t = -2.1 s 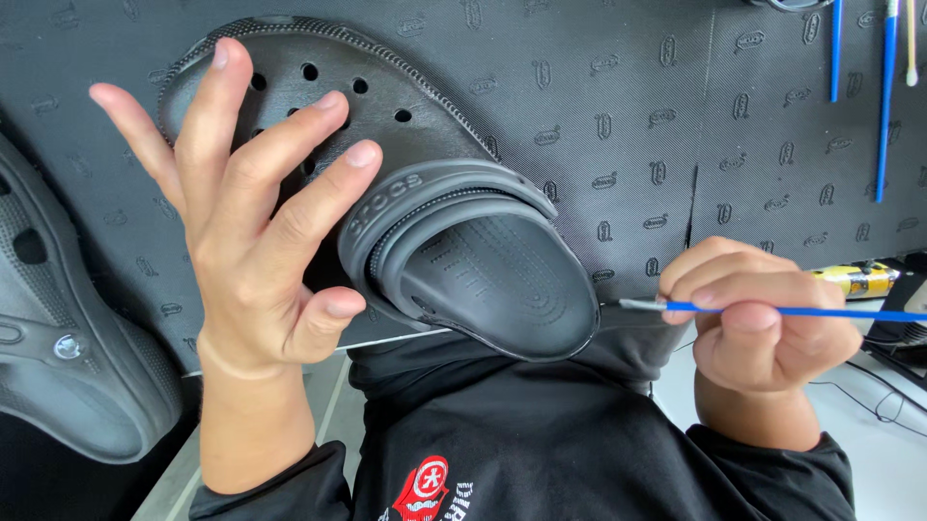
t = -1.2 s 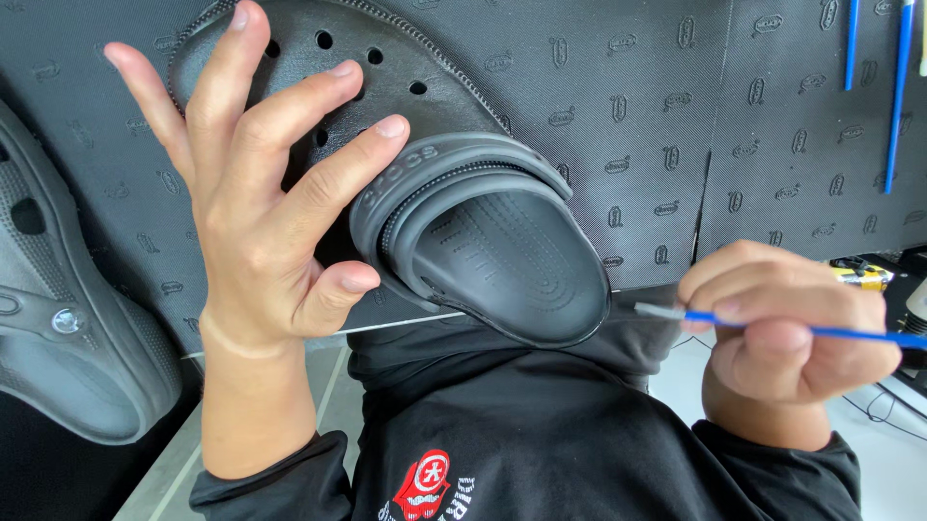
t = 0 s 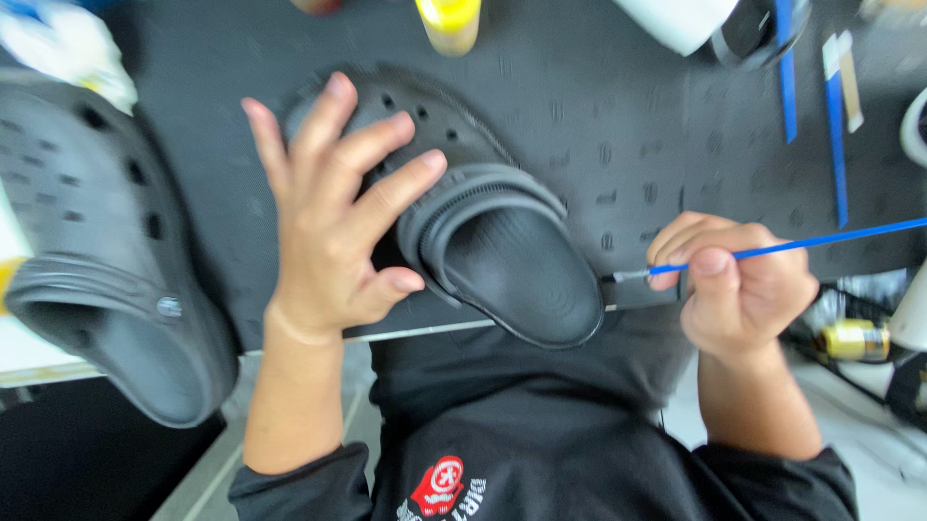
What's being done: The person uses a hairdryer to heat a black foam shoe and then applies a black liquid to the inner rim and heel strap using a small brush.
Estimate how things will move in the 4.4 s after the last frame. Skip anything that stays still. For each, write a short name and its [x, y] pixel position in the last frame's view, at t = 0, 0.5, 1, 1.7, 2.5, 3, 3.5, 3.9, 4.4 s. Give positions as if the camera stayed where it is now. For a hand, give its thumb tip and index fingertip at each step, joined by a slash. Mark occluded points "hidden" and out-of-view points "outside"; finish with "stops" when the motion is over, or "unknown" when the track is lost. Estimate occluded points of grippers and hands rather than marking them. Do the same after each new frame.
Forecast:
black foam clog: [456, 207] [463, 237] [443, 224] stops
small blue paintbrush: [768, 250] [735, 221] [774, 203] [761, 216] [778, 210] [770, 206] [744, 199] [752, 259] [743, 261]
left hand: [420, 283]/[438, 162] [415, 289]/[435, 170] outside outside [149, 510]/[165, 445] [96, 471]/[91, 418] [170, 470]/[134, 424] [239, 475]/[142, 435] [480, 236]/[463, 187]
right hand: [715, 249]/[688, 259] [702, 222]/[671, 242] [742, 200]/[699, 223] [750, 186]/[707, 210] [780, 188]/[727, 221] [768, 184]/[719, 209] [732, 175]/[693, 199] [718, 266]/[682, 266] [695, 274]/[673, 284]

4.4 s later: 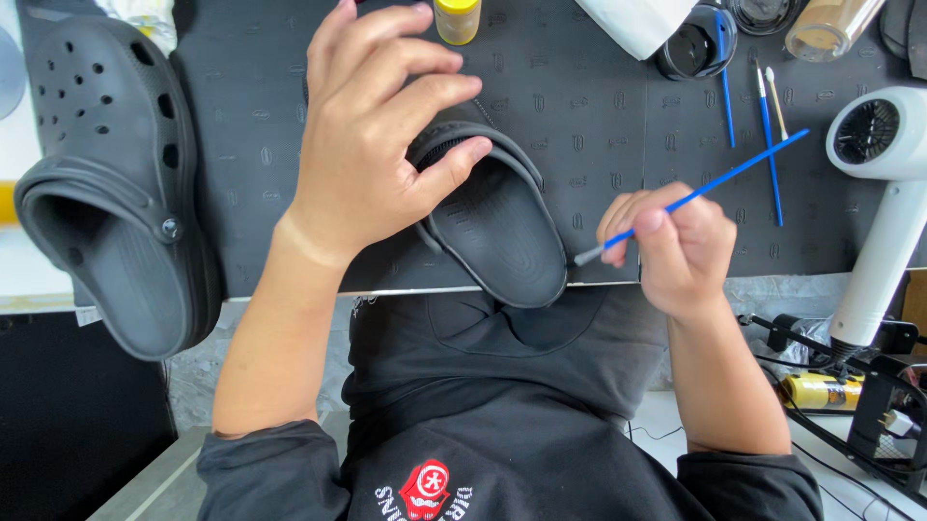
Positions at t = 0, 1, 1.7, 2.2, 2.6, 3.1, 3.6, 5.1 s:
black foam clog: [446, 159] [443, 158] [436, 154] [431, 157] [427, 157] [424, 158] [429, 157] [453, 160]
small blue paintbrush: [690, 197] [702, 189] [692, 213] [687, 270] [686, 269] [679, 269] [707, 271] [715, 286]
left hand: [476, 147]/[468, 96] [471, 158]/[467, 135] [466, 160]/[465, 132] [461, 158]/[455, 136] [457, 158]/[453, 139] [453, 158]/[448, 142] [460, 159]/[452, 141] [484, 153]/[477, 130]
right hand: [652, 207]/[634, 226] [644, 196]/[631, 212] [629, 204]/[632, 212] [629, 256]/[635, 249] [639, 255]/[636, 260] [626, 264]/[629, 267] [668, 262]/[655, 260] [677, 278]/[657, 280]

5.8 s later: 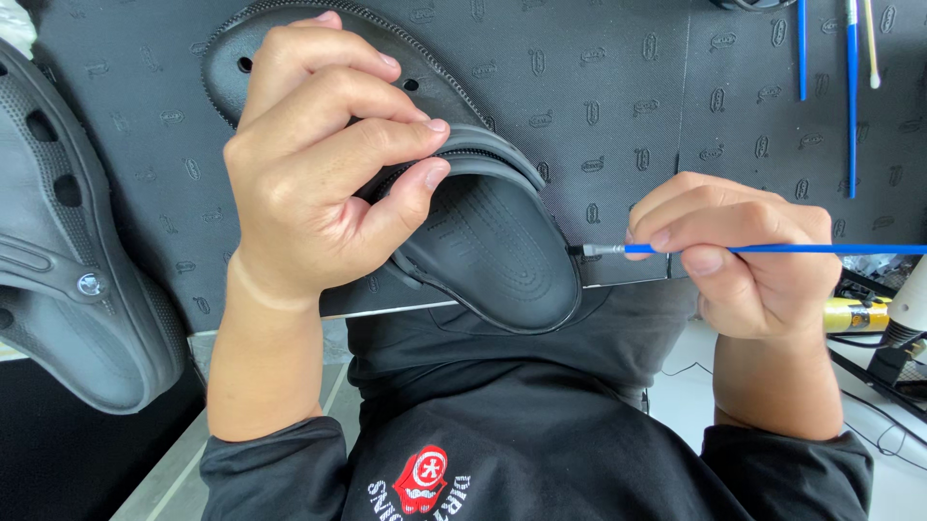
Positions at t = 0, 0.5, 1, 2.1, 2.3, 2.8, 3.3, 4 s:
black foam clog: [413, 166] [406, 175] [426, 179] [426, 179] [406, 194] [418, 174] [423, 158] [417, 152]
small blue paintbrush: [753, 249] [751, 229] outside outside [842, 164] [766, 239] [757, 215] [743, 188]
left hand: [442, 168]/[437, 138] [448, 174]/[429, 146] [447, 190]/[428, 153] [453, 179]/[436, 147] [436, 187]/[427, 157] [437, 174]/[430, 149] [441, 161]/[433, 136] [448, 166]/[437, 140]
right hand: [683, 236]/[668, 238] [666, 225]/[653, 228] outside/[915, 69] [919, 9]/[877, 20] [850, 154]/[794, 167] [759, 237]/[717, 239] [713, 222]/[679, 224] [674, 191]/[655, 206]

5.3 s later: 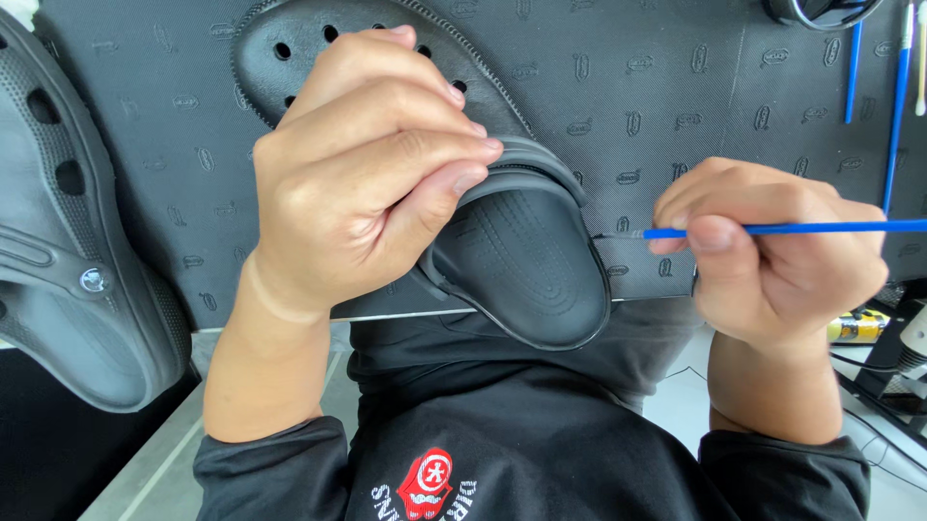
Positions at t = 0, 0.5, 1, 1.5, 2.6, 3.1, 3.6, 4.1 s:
black foam clog: [442, 166] [422, 176] [443, 175] [477, 197] [485, 203] [484, 208] [481, 217] [475, 217]
small blue paintbrush: [782, 229] [766, 228] [802, 201] [872, 280] [831, 294] [867, 322] [876, 394] [892, 313]
left hand: [497, 170]/[485, 146] [483, 173]/[476, 159] [496, 176]/[484, 157] [477, 240]/[482, 201] [456, 281]/[429, 245] [456, 280]/[435, 247] [453, 269]/[438, 241] [481, 239]/[470, 199]
right hand: [707, 202]/[699, 208] [686, 204]/[684, 207] [678, 183]/[680, 194] [857, 272]/[783, 255] [761, 307]/[732, 298] [745, 325]/[745, 304] [737, 372]/[719, 319] [821, 293]/[774, 267]

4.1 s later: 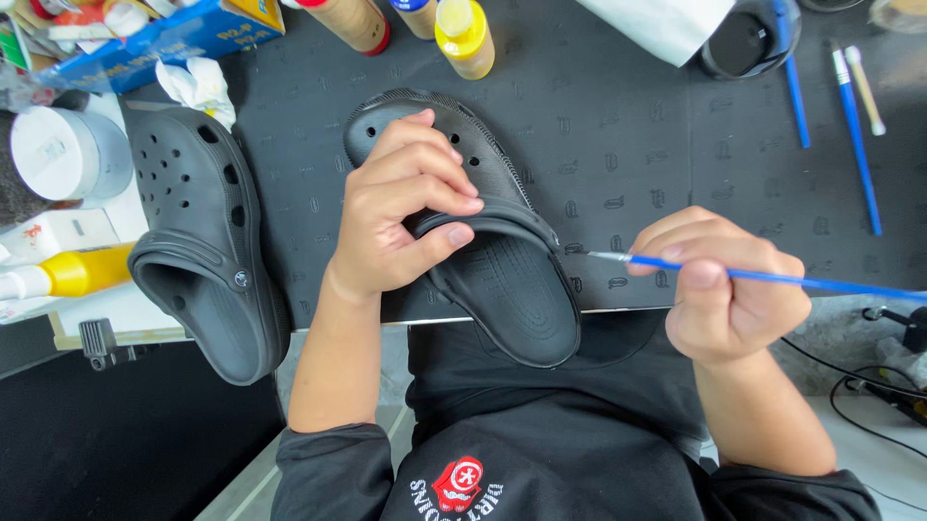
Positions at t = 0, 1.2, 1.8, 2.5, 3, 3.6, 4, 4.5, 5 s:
black foam clog: [471, 224] [492, 241] [492, 241] [485, 223] [480, 220] [482, 219] [492, 216] [498, 213] [502, 222]
small blue paintbrush: [760, 276] [883, 18] [925, 117] [709, 280] [703, 276] [713, 275] [727, 307] [738, 307] [728, 307]
left hand: [471, 236]/[466, 212] outside [502, 489]/[533, 509] [481, 193]/[481, 185] [482, 195]/[481, 187] [487, 199]/[483, 190] [491, 207]/[486, 194] [485, 208]/[480, 191] [483, 210]/[478, 198]
right hand: [699, 261]/[681, 252] [842, 1]/[833, 29] [909, 110]/[871, 120] [621, 258]/[630, 264] [610, 247]/[620, 248] [652, 250]/[648, 243] [662, 279]/[654, 275] stops

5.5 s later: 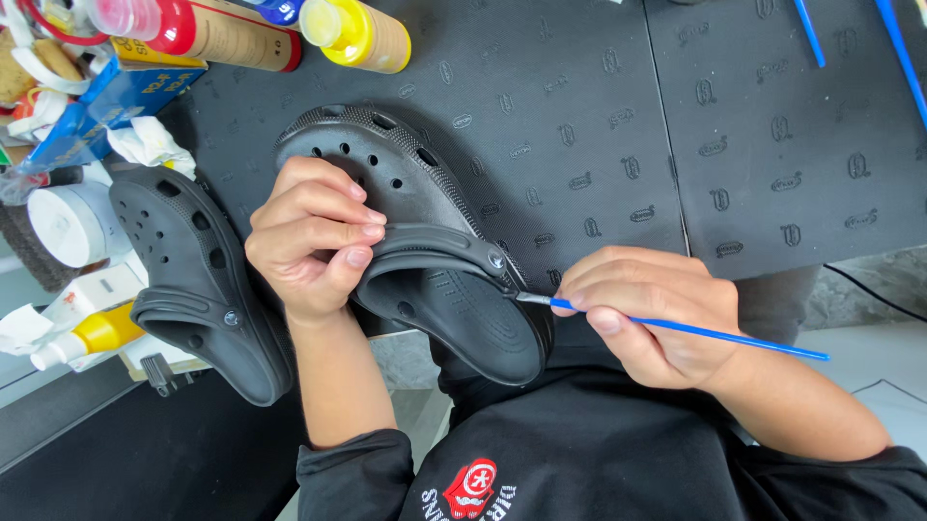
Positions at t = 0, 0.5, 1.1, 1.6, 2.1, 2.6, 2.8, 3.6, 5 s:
black foam clog: [424, 246] [412, 255] [401, 257] [399, 258] [392, 262] [382, 259] [380, 261] [377, 264] [376, 271]
small blue paintbrush: [666, 324] [673, 342] [651, 353] [655, 345] [612, 383] [600, 389] [602, 396] [597, 388] [535, 350]
left hand: [378, 242]/[375, 228] [364, 257]/[362, 244] [357, 272]/[357, 254] [359, 271]/[358, 255] [372, 265]/[367, 248] [372, 261]/[367, 247] [372, 261]/[367, 247] [382, 250]/[374, 245] [383, 253]/[373, 247]
right hand: [593, 299]/[588, 298] [590, 317]/[585, 318] [576, 323]/[564, 314] [580, 316]/[571, 310] [545, 340]/[536, 319] [531, 334]/[533, 317] [539, 345]/[538, 326] [518, 319]/[525, 311] [451, 300]/[460, 302]

